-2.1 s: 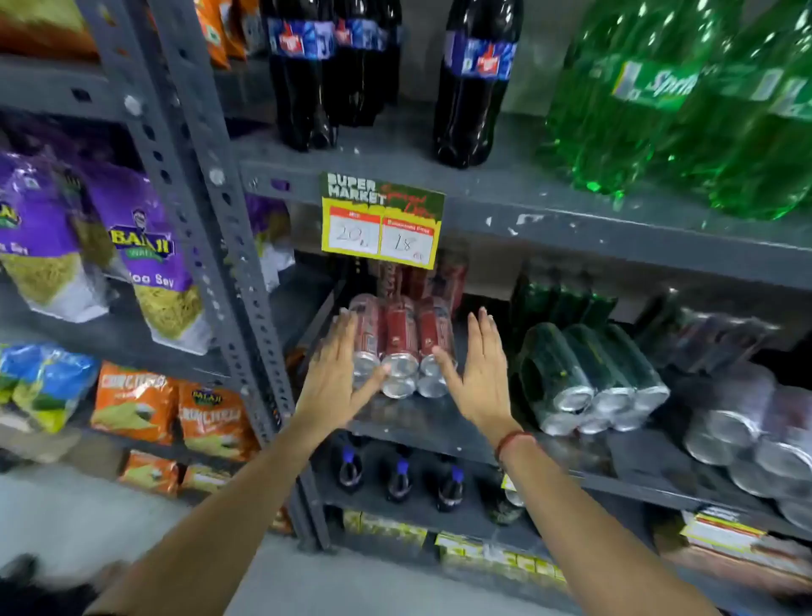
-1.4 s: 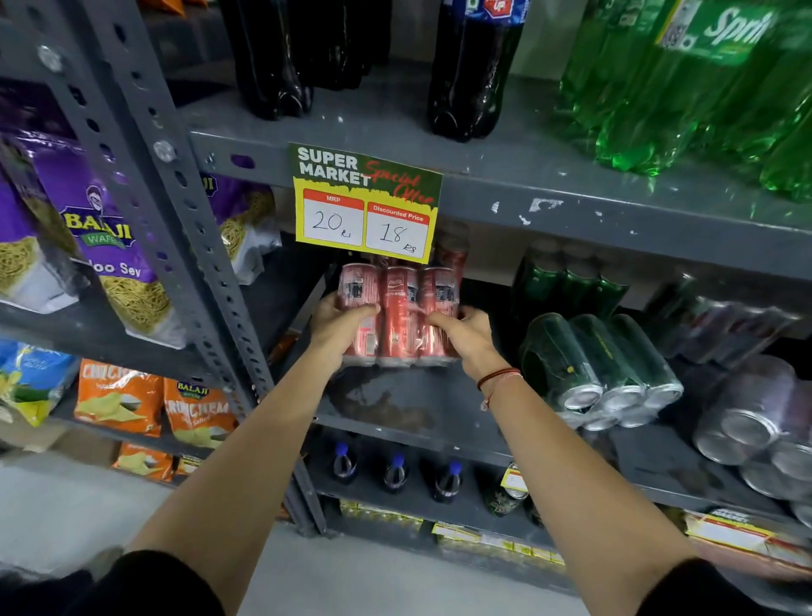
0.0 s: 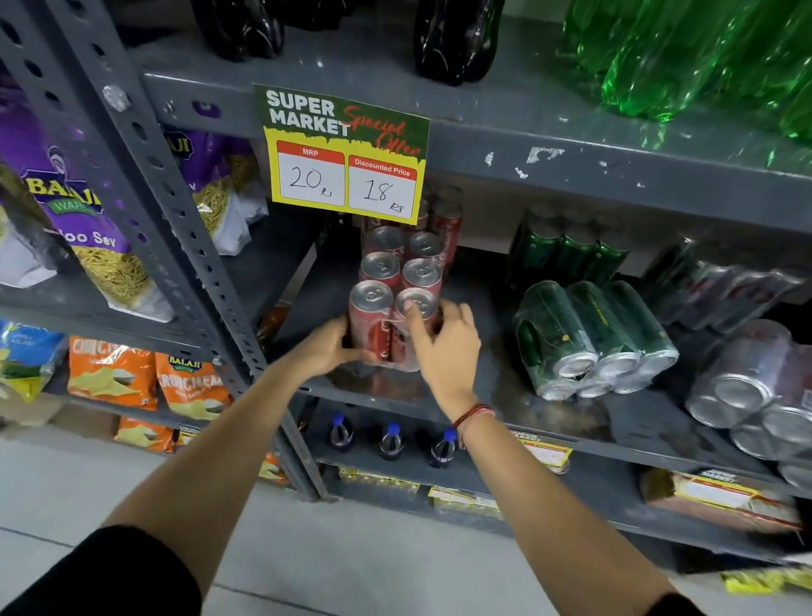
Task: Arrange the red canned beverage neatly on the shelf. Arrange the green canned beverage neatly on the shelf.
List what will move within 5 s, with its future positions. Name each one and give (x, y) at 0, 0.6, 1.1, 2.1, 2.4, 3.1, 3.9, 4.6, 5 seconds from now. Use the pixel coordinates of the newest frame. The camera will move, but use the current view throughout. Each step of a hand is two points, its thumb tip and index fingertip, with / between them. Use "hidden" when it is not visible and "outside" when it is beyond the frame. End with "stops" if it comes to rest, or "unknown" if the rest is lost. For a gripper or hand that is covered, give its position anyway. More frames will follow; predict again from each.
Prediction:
six-pack of red Coca-Cola cans: (397, 300) (390, 293) (397, 291) (369, 285) stops
six-pack of green cans: (593, 338) (593, 338) (593, 338) (593, 338) (594, 341) (606, 321) (593, 328) (589, 339) (591, 338)
left hand: (383, 360)/(368, 324) (415, 345)/(340, 304) (360, 327)/(350, 287) (497, 333)/(473, 297) (567, 307)/(529, 294) (591, 323)/(539, 293) (530, 351)/(530, 333) (553, 298)/(530, 298) (521, 326)/(530, 329)
right hand: (411, 306)/(431, 314) (430, 259)/(440, 265) (421, 330)/(450, 318) (603, 301)/(616, 287) (644, 307)/(667, 307) (632, 343)/(651, 325) (667, 296)/(651, 292) (647, 366)/(636, 365) (667, 348)/(654, 352)

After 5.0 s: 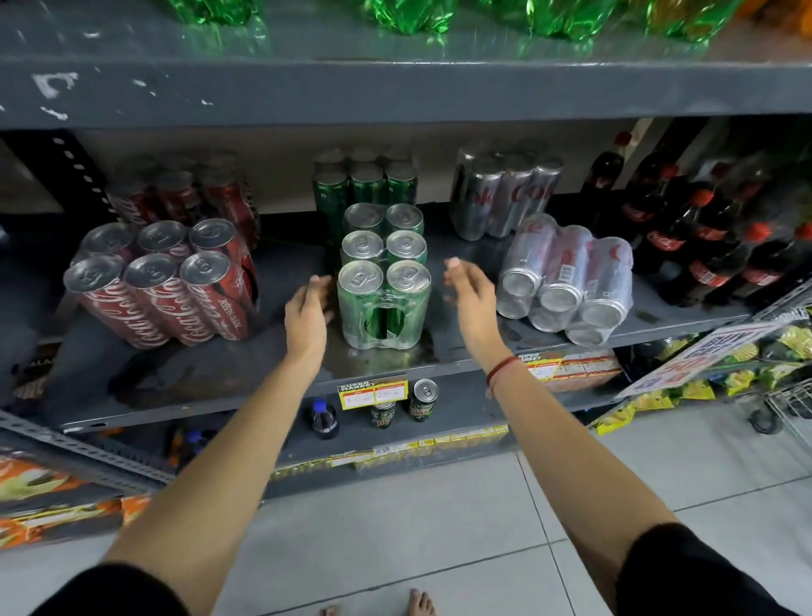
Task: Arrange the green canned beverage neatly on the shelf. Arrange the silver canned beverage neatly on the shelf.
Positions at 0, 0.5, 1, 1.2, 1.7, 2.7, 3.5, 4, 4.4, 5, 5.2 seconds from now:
six-pack of silver Diet Coke cans: (565, 278) (565, 278) (565, 278) (565, 278) (565, 278) (552, 259) (551, 254) (556, 258) (562, 259) (559, 252) (556, 247)
left hand: (318, 282)/(335, 281) (396, 343)/(368, 313) (382, 313)/(338, 293) (341, 284)/(323, 276) (335, 274)/(314, 261) (543, 263)/(522, 248) (555, 308)/(515, 268) (527, 234)/(503, 235) (498, 244)/(506, 249) (609, 318)/(531, 272) (565, 306)/(502, 245)
right hand: (445, 264)/(439, 270) (423, 219)/(417, 240) (430, 218)/(421, 233) (423, 252)/(434, 257) (478, 254)/(497, 242) (589, 251)/(605, 257) (637, 186)/(599, 207) (623, 249)/(604, 256) (627, 244)/(610, 262) (608, 197)/(568, 215) (622, 219)/(601, 225)

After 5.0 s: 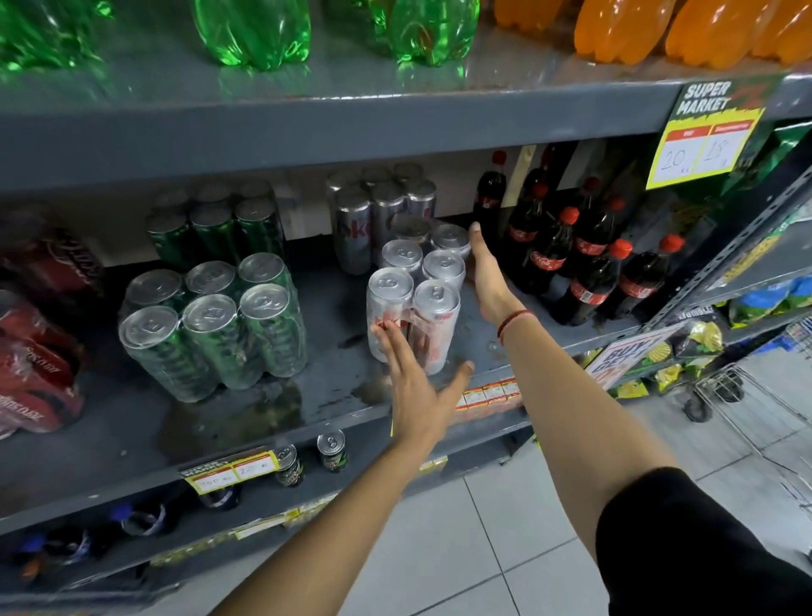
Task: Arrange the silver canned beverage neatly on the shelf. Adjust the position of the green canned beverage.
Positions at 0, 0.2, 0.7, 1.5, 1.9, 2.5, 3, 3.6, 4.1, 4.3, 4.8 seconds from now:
six-pack of green cans: (214, 325) (214, 325) (214, 325) (214, 325) (214, 325) (214, 325) (214, 325) (229, 335) (236, 371) stops
six-pack of silver Diet Coke cans: (420, 290) (420, 283) (423, 283) (445, 308) (449, 313) (451, 314) (467, 309) stops
left hand: (472, 361)/(389, 315) (436, 347)/(364, 285) (407, 350)/(373, 306) (421, 384)/(391, 341) (420, 388)/(392, 343) (418, 388)/(385, 341) (272, 383)/(255, 368) (214, 420)/(172, 374) (204, 462)/(164, 408) (203, 461)/(165, 410) (196, 460)/(160, 415)
right hand: (469, 226)/(437, 245) (488, 247)/(473, 253) (448, 332)/(460, 294) (477, 364)/(489, 324) (479, 374)/(493, 332) (480, 374)/(494, 333) (377, 396)/(384, 393) (287, 393)/(307, 341) (296, 429)/(320, 371) (294, 430)/(319, 370) (288, 434)/(317, 379)

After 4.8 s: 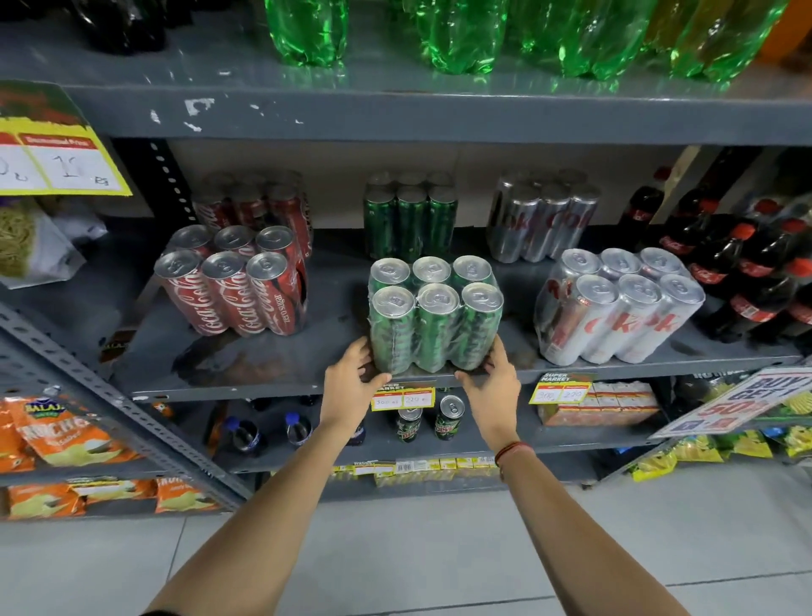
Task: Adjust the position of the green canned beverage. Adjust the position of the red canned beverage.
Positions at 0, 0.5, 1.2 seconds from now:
left hand: (390, 376)/(367, 337) (222, 336)/(200, 320) (212, 350)/(193, 312)
right hand: (454, 375)/(482, 336) (303, 346)/(313, 321) (276, 355)/(303, 309)

